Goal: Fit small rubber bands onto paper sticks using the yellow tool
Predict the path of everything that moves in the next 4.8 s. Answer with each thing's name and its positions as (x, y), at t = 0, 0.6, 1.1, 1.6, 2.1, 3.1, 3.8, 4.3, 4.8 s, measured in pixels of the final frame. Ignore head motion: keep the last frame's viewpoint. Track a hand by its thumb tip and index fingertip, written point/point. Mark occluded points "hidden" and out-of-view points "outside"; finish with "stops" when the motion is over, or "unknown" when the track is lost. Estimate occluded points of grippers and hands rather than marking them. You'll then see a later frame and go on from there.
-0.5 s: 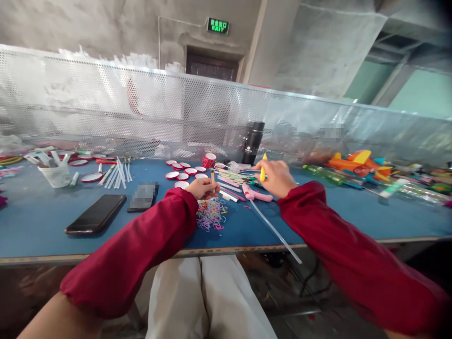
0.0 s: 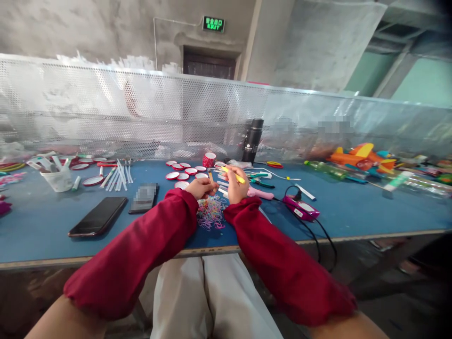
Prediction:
yellow pen-shaped tool: (235, 175) (230, 185) (225, 186) (226, 186) (224, 187) stops
right hand: (229, 168)/(225, 167) (223, 181)/(224, 182) (220, 183)/(222, 186) stops

